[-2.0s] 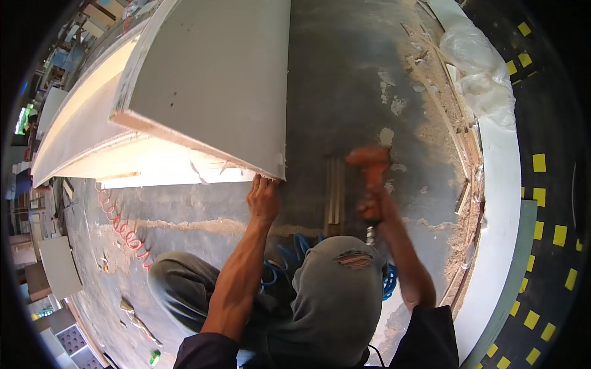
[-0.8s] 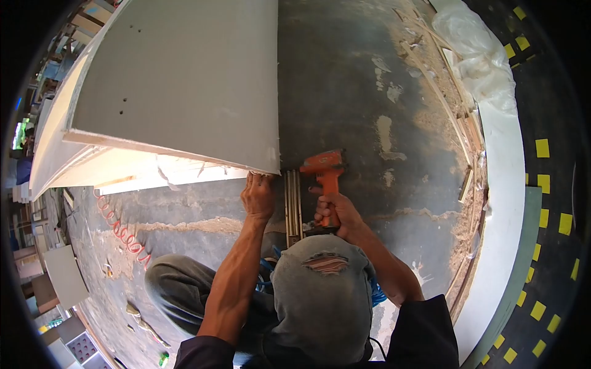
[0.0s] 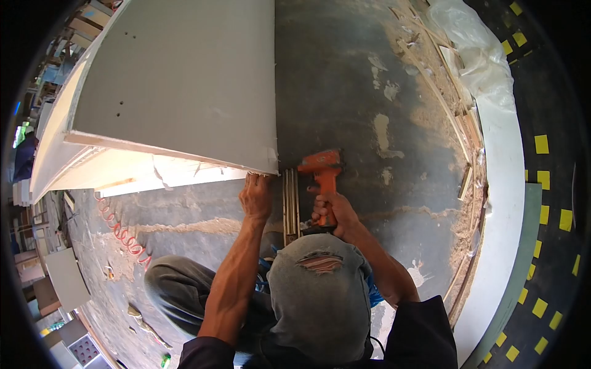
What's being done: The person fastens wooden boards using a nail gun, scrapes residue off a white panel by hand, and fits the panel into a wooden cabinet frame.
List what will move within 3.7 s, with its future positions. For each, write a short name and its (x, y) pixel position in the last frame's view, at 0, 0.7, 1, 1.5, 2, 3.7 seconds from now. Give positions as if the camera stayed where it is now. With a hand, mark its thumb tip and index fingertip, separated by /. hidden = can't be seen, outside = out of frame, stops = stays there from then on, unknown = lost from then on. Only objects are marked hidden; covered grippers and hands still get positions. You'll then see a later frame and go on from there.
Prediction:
orange nail gun: (321, 179) (325, 171) (324, 166) (322, 164) (323, 165) (323, 153)
L-shaped wooden cabinet frame: (148, 120) (160, 120) (164, 119) (166, 119) (167, 118) (108, 90)
left hand: (269, 179)/(266, 176) (262, 184)/(258, 173) (222, 174)/(205, 167) (226, 181)/(211, 167) (225, 183)/(212, 167) (52, 111)/(61, 123)
right hand: (320, 196)/(312, 190) (322, 191)/(313, 185) (323, 187)/(314, 179) (322, 186)/(312, 179) (322, 186)/(312, 179) (322, 173)/(315, 169)

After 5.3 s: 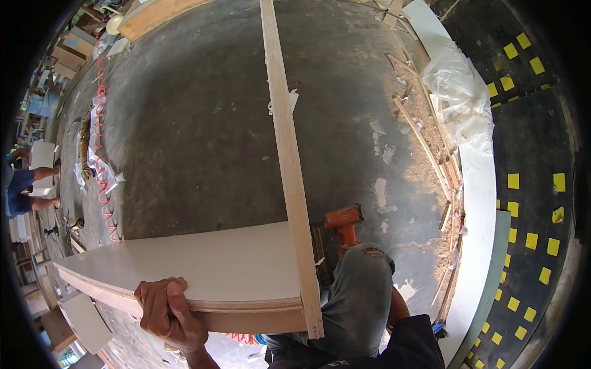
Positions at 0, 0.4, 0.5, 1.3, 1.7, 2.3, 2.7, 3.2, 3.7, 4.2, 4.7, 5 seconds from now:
orange nail gun: hidden (350, 224) (356, 232) (359, 243) (359, 243) (362, 245) (362, 245) (381, 265) (384, 265) (387, 266) (432, 304) (483, 348)
L-shaped wooden cabinet frame: (248, 268) (244, 264) (243, 268) (239, 267) (239, 268) (240, 269) (239, 270) (240, 267) (241, 267) (241, 267) (236, 270) (217, 265)
left hand: (171, 285)/(181, 287) (173, 283)/(183, 288) (176, 282)/(185, 285) (179, 284)/(186, 284) (179, 285)/(187, 284) (180, 284)/(187, 284) (179, 284)/(187, 284) (181, 284)/(188, 283) (181, 284)/(188, 284) (181, 283)/(189, 282) (183, 280)/(187, 281) (161, 321)/(156, 308)

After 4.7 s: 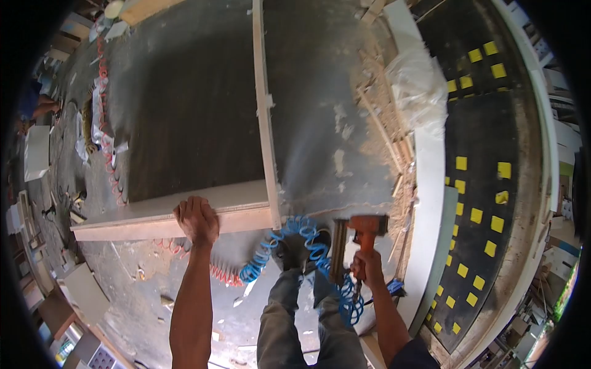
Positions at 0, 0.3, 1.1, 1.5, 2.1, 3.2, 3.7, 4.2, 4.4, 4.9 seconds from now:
orange nail gun: (364, 238) (418, 289) (509, 310) (506, 304) (511, 307) hidden hidden hidden hidden hidden
L-shaped wooden cabinet frame: (231, 208) (218, 204) (218, 204) (218, 204) (218, 204) (218, 204) (221, 216) (255, 222) (260, 225) (255, 223)
right hand: (358, 251)/(357, 250) (412, 304)/(411, 305) (507, 318)/(510, 316) (504, 308)/(507, 308) (517, 304)/(521, 307) (243, 227)/(228, 193) (274, 239)/(264, 211) (328, 253)/(323, 227) (334, 254)/(330, 231) (302, 269)/(314, 242)

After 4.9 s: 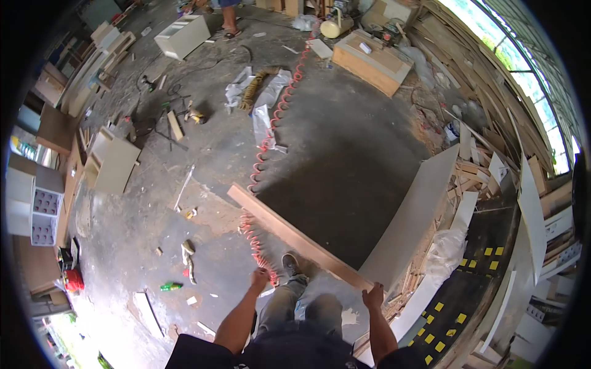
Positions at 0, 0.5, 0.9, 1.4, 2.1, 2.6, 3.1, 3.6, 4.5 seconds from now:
L-shaped wooden cabinet frame: (328, 260) (312, 247) (305, 239) (325, 258) (335, 259) stops
left hand: (267, 272)/(267, 272) (224, 322)/(227, 322) (183, 244)/(186, 245) (169, 237)/(169, 240) (155, 182)/(156, 182) (181, 239)/(184, 236) (215, 273)/(217, 269) (231, 328)/(231, 324) outside
right hand: (364, 291)/(375, 283) (315, 239)/(318, 238) (299, 236)/(302, 237) (242, 202)/(246, 201) (186, 297)/(187, 296) (183, 318)/(184, 317) (181, 338)/(181, 338) (179, 334)/(176, 328) outside

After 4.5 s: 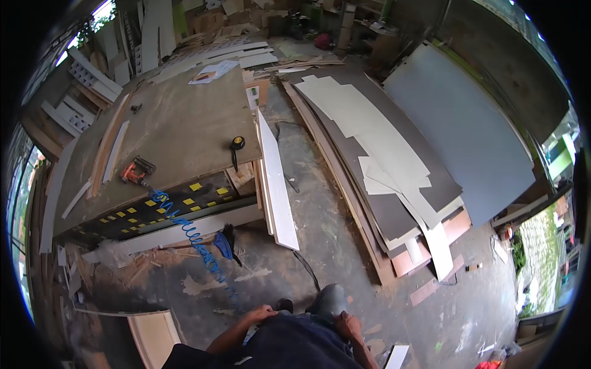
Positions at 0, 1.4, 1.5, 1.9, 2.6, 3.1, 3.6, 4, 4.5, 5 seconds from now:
black and yellow tape measure: (237, 143) (237, 143) (237, 143) (227, 138) stops
long white panel: (278, 184) (278, 184) (278, 184) (278, 184) (281, 178) (301, 186) (298, 197) (283, 195) (292, 193) (294, 191)
second white panel with wooden edge: (262, 189) (262, 189) (262, 189) (262, 189) (262, 189) (262, 189) (262, 189) (262, 189) (284, 198) (284, 191)
left hand: (277, 313)/(270, 316) (242, 142)/(226, 139) (238, 137)/(222, 135) (232, 133)/(219, 138) stops
right hand: (334, 316)/(340, 319) (330, 146)/(334, 146) (318, 137)/(321, 138) (290, 139)/(288, 139) (277, 152)/(266, 154) (293, 158)/(290, 160) (287, 158)/(285, 159) (272, 158)/(267, 162) (286, 160)/(276, 164) (285, 162)/(279, 166)

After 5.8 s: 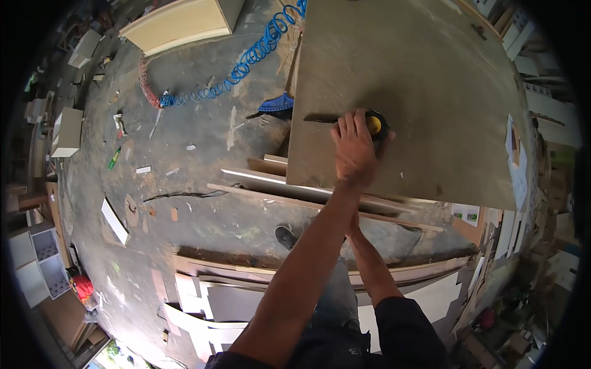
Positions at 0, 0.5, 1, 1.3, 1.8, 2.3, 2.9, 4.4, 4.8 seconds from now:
black and yellow tape measure: (372, 125) (374, 126) (343, 128) (198, 256) (175, 332) (86, 255) (82, 178) (81, 132) (81, 107)
long white panel: (314, 207) (307, 207) (286, 231) (265, 260) (121, 284) (66, 256) hidden hidden hidden
second white panel with wooden edge: (300, 191) (298, 172) (298, 172) (298, 172) (298, 172) (298, 172) hidden hidden hidden
left hand: (390, 134)/(360, 108) (388, 131)/(359, 106) (371, 131)/(340, 105) (223, 240)/(208, 228) (165, 329)/(168, 327) (82, 251)/(84, 245) (81, 174)/(83, 172) (82, 131)/(83, 131) (84, 103)/(85, 105)
right hand: (334, 207)/(333, 199) (332, 218)/(333, 211) (335, 233)/(335, 227) (346, 248)/(350, 242) (260, 268)/(268, 259) (163, 269)/(171, 256) (52, 185)/(51, 178) unknown

